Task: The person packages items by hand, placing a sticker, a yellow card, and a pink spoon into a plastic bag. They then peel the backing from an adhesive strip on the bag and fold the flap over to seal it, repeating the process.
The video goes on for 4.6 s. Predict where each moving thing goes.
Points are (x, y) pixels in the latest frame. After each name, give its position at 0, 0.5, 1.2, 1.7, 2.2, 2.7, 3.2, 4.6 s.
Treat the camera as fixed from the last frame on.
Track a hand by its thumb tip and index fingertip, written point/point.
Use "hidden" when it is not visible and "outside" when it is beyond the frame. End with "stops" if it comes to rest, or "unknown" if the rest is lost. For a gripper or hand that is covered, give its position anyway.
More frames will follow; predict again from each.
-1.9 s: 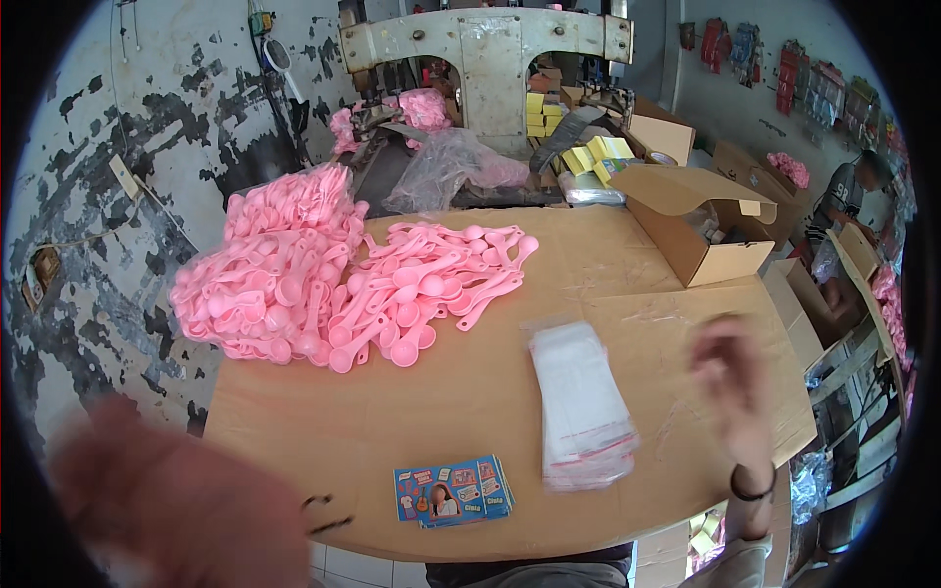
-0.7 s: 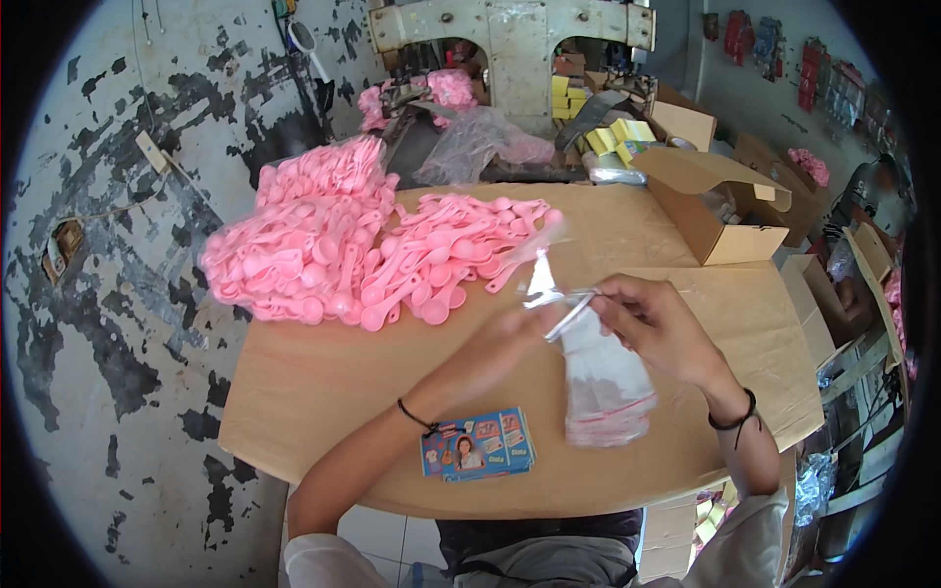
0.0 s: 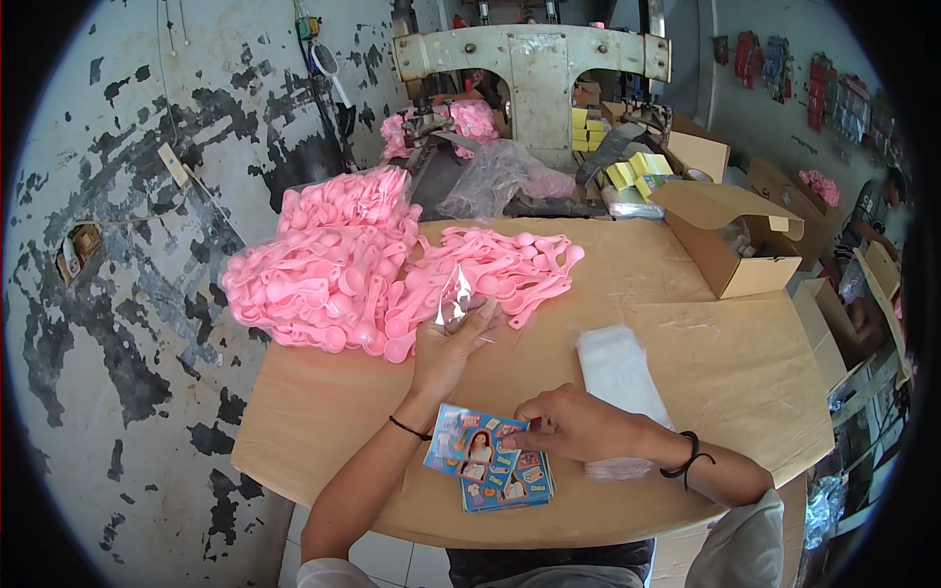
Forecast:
clear plastic bag: (459, 301) (436, 302) (479, 310) (498, 319) (438, 309) (463, 309) (450, 305) (569, 315)
blue picture card with yellow back: (476, 445) (561, 279) (517, 331) (482, 321) (419, 312) (427, 312) (417, 307) hidden
pink plastic spoon: hidden hidden hidden hidden hidden hidden (549, 298) (568, 322)
left hand: (486, 304)/(486, 300) (458, 295)/(467, 298) (487, 312)/(492, 306) (475, 301)/(484, 272) (465, 312)/(453, 279) (472, 309)/(468, 276) (459, 299)/(445, 263) (552, 387)/(535, 309)
right hand: (510, 452)/(525, 440) (578, 303)/(568, 298) (535, 335)/(530, 334) (516, 321)/(512, 320) (508, 310)/(517, 320) (544, 309)/(539, 293) (563, 304)/(566, 294) (580, 292)/(584, 280)

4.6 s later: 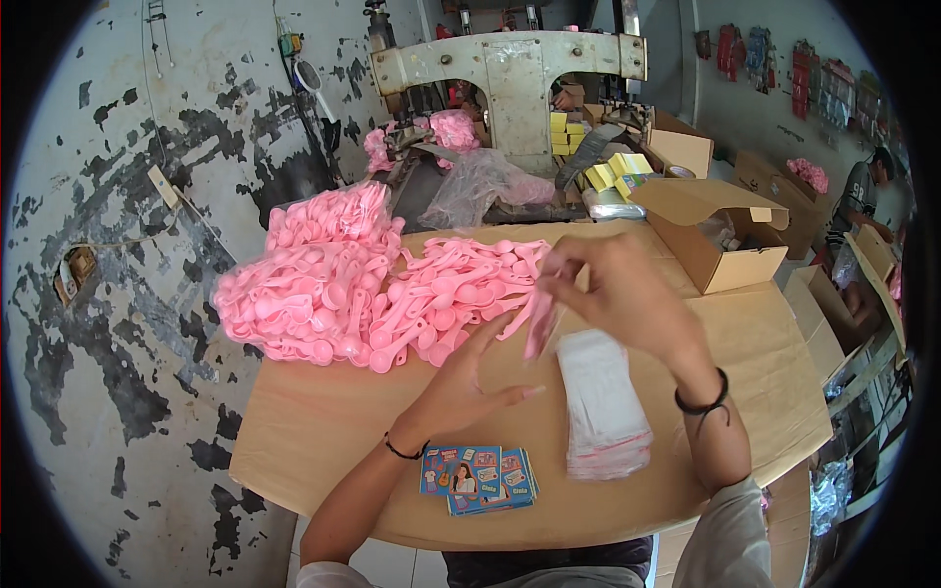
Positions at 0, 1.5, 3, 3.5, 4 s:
clear plastic bag: (541, 316) (495, 371) (486, 370) (486, 351) (480, 364)
pink plastic spoon: (540, 323) (502, 356) (502, 355) (496, 336) (485, 343)
left hand: (531, 387)/(512, 312) (483, 333)/(499, 323) (458, 308)/(486, 305) (469, 318)/(489, 317) (462, 313)/(480, 301)
right hand: (550, 293)/(554, 282) (508, 299)/(498, 274) (651, 268)/(641, 266) (542, 317)/(536, 306) (499, 338)/(496, 334)

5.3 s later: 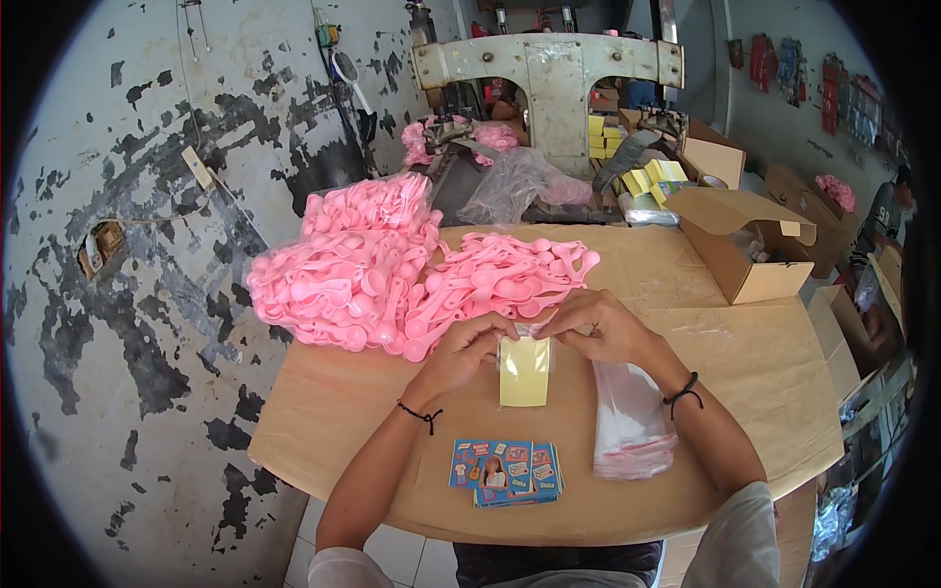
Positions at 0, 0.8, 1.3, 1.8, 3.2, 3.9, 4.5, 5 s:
clear plastic bag: (523, 367) (585, 299) (832, 503) hidden hidden hidden hidden hidden
blue picture card with yellow back: (523, 372) (581, 306) (829, 503) hidden hidden hidden hidden hidden
clear plastic bag: (632, 416) (632, 416) (632, 416) (632, 416) (442, 304) (427, 297) (478, 308) (509, 328)
blue picture card with yellow back: (515, 472) (515, 472) (515, 472) (515, 472) (487, 453) (548, 294) (494, 317) (480, 325)
left hand: (498, 334)/(513, 334) (509, 326)/(503, 293) (527, 378)/(536, 362) (596, 448)/(610, 416) (465, 289)/(470, 280) (474, 290)/(476, 287) (534, 338)/(520, 296) (516, 329)/(513, 280)
right hand: (563, 336)/(543, 333) (603, 308)/(598, 285) (845, 507)/(850, 502) (666, 395)/(675, 380) (504, 448)/(513, 435) (571, 292)/(569, 300) (518, 323)/(510, 319) (520, 317)/(523, 331)

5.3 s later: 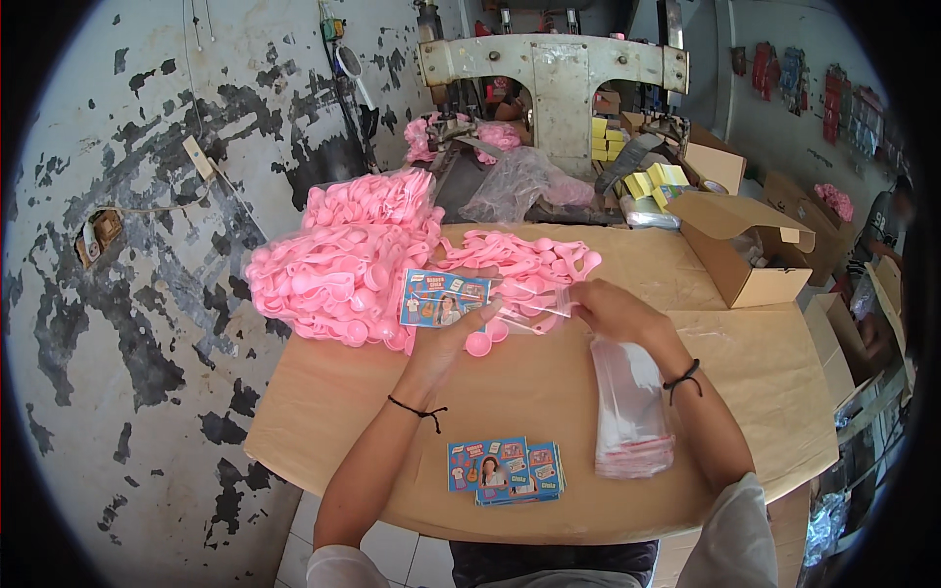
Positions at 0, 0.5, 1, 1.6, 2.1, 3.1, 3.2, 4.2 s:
clear plastic bag: (482, 301) (481, 302) (472, 295) (489, 313) (621, 322) (531, 356) (529, 358) (523, 374)
blue picture card with yellow back: (445, 300) (441, 302) (433, 298) (452, 316) (613, 337) (531, 382) (528, 385) (519, 399)
pink plastic spoon: hidden (579, 287) (568, 283) (519, 317) (624, 333) (522, 350) (521, 352) (520, 360)
left hand: (494, 302)/(483, 269) (488, 312)/(473, 271) (464, 297)/(454, 256) (498, 323)/(503, 286) (531, 346)/(517, 295) (518, 321)/(535, 309) (513, 320)/(529, 308) (518, 326)/(525, 313)
right hand: (573, 313)/(567, 305) (585, 297)/(579, 291) (568, 295)/(563, 276) (536, 300)/(529, 293) (628, 281)/(631, 269) (552, 300)/(545, 284) (547, 301)/(542, 282) (567, 280)/(569, 271)

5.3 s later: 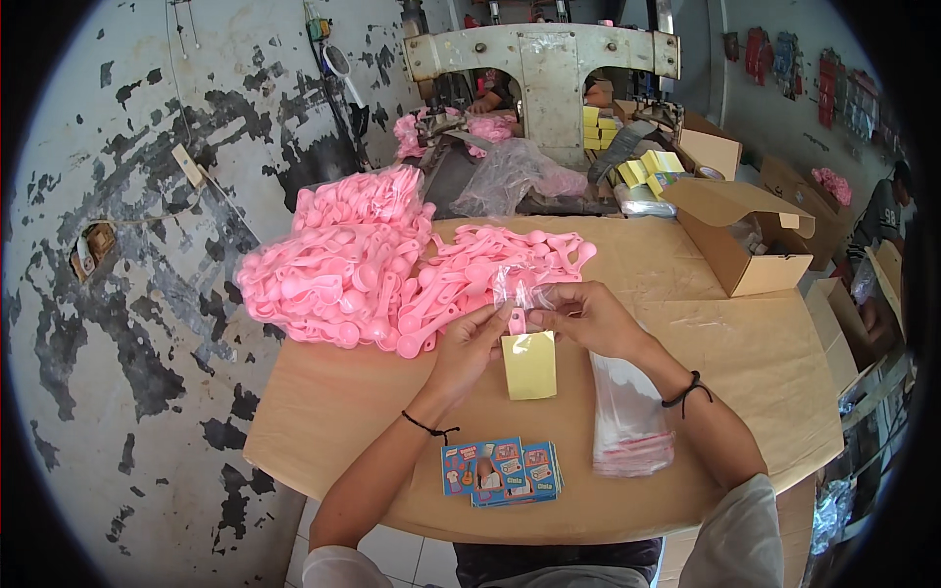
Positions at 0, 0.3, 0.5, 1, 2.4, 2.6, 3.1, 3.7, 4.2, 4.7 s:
clear plastic bag: (526, 341) (524, 350) (526, 345) (530, 357) (831, 457) (804, 532) hidden hidden hidden hidden
blue picture card with yellow back: (529, 365) (526, 365) (526, 358) (530, 367) (823, 465) (801, 533) hidden hidden hidden hidden
clear plastic bag: (631, 412) (631, 412) (631, 412) (631, 412) (631, 412) (631, 412) (631, 412) (657, 305) (437, 296) (419, 285)
blue picture card with yellow back: (512, 472) (512, 472) (512, 472) (512, 472) (512, 472) (512, 472) (512, 472) (512, 472) (495, 486) (495, 388)
left hand: (507, 308)/(523, 304) (502, 303)/(518, 300) (500, 302)/(517, 301) (507, 320)/(515, 315) (553, 379)/(556, 369) (578, 431)/(590, 401) (591, 466)/(610, 426) (595, 460)/(615, 414) (447, 275)/(462, 265) (468, 290)/(472, 280)
right hand: (533, 319)/(529, 310) (532, 322)/(520, 309) (538, 310)/(526, 303) (572, 324)/(547, 324) (853, 446)/(846, 451) unknown

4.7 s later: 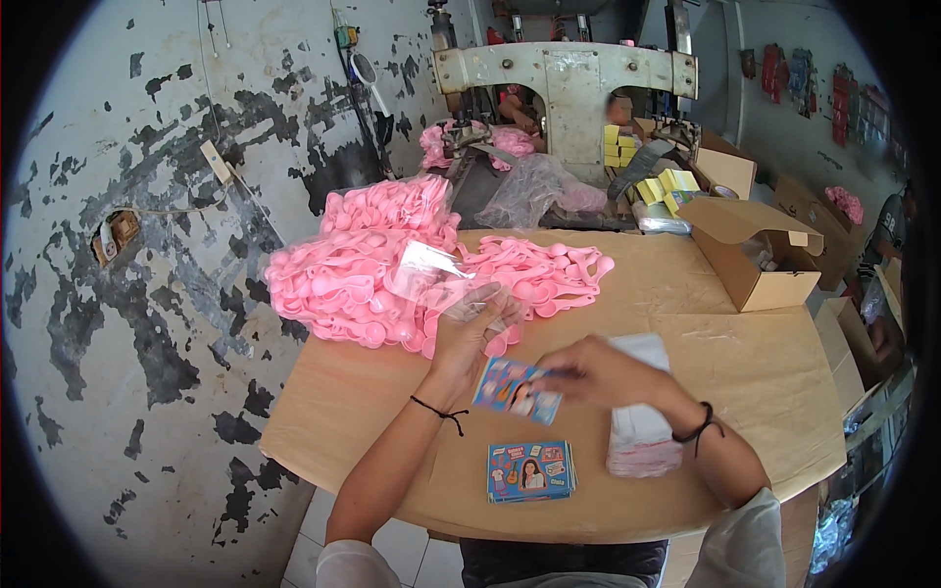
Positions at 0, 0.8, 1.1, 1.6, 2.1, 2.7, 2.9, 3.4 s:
clear plastic bag: (453, 288) (516, 308) (486, 305) (519, 325) (471, 295) (484, 303) (508, 312) (628, 323)
blue picture card with yellow back: (519, 390) (537, 330) (528, 320) (499, 320) (444, 295) (460, 304) (476, 313) (604, 339)
pink plastic spoon: hidden hidden hidden hidden hidden (560, 301) (551, 316) (635, 314)
left hand: (498, 295)/(501, 287) (558, 332)/(551, 305) (493, 287)/(527, 268) (553, 341)/(554, 297) (491, 303)/(491, 278) (502, 309)/(500, 275) (514, 319)/(514, 289) (515, 295)/(523, 284)
right hand: (541, 388)/(540, 386) (557, 337)/(548, 335) (546, 328)/(541, 327) (534, 316)/(541, 333) (525, 328)/(509, 316) (567, 302)/(566, 301) (558, 326)/(550, 300) (638, 287)/(657, 285)

